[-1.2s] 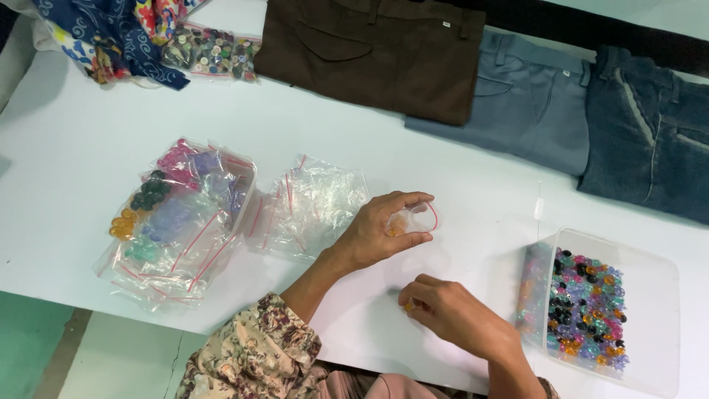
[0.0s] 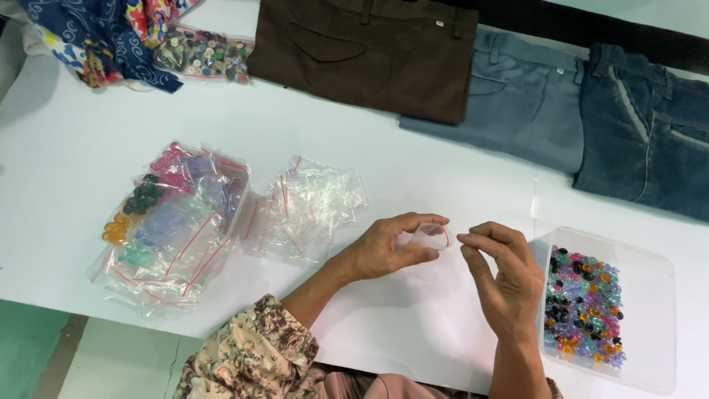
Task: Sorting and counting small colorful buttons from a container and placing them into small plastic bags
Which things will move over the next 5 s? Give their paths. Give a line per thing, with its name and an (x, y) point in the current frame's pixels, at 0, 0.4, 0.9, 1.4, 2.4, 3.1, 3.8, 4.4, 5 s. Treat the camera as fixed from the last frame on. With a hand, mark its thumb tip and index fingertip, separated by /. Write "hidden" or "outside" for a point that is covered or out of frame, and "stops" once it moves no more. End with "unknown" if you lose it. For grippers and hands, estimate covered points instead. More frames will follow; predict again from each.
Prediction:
small zip bag of orange buttons: (428, 238) (415, 240) (444, 228) (450, 234) (441, 246) (445, 239) (440, 243) (435, 255) (420, 263)
left hand: (436, 256)/(447, 224) (415, 216)/(438, 204) (436, 251)/(439, 231) (439, 262)/(440, 244) (434, 255)/(431, 247) (434, 242)/(435, 237) (433, 237)/(432, 238) (432, 243)/(431, 238) (430, 252)/(426, 253)
right hand: (467, 247)/(464, 238) (428, 242)/(433, 216) (451, 229)/(462, 225) (444, 233)/(445, 225) (451, 236)/(451, 228) (445, 239)/(445, 234) (445, 244)/(444, 236) (447, 249)/(440, 248) (438, 253)/(433, 247)

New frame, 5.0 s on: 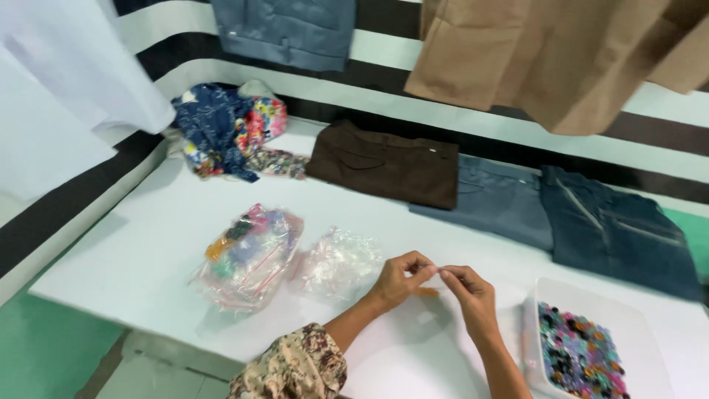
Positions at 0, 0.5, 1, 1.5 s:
small zip bag of orange buttons: (429, 283) (419, 283) (317, 280) (251, 243)
left hand: (436, 270)/(433, 274) (413, 248)/(427, 256) (201, 302)/(226, 285) (251, 270)/(242, 248)
right hand: (442, 274)/(438, 273) (447, 271)/(439, 270) (341, 255)/(332, 259) (260, 229)/(256, 217)

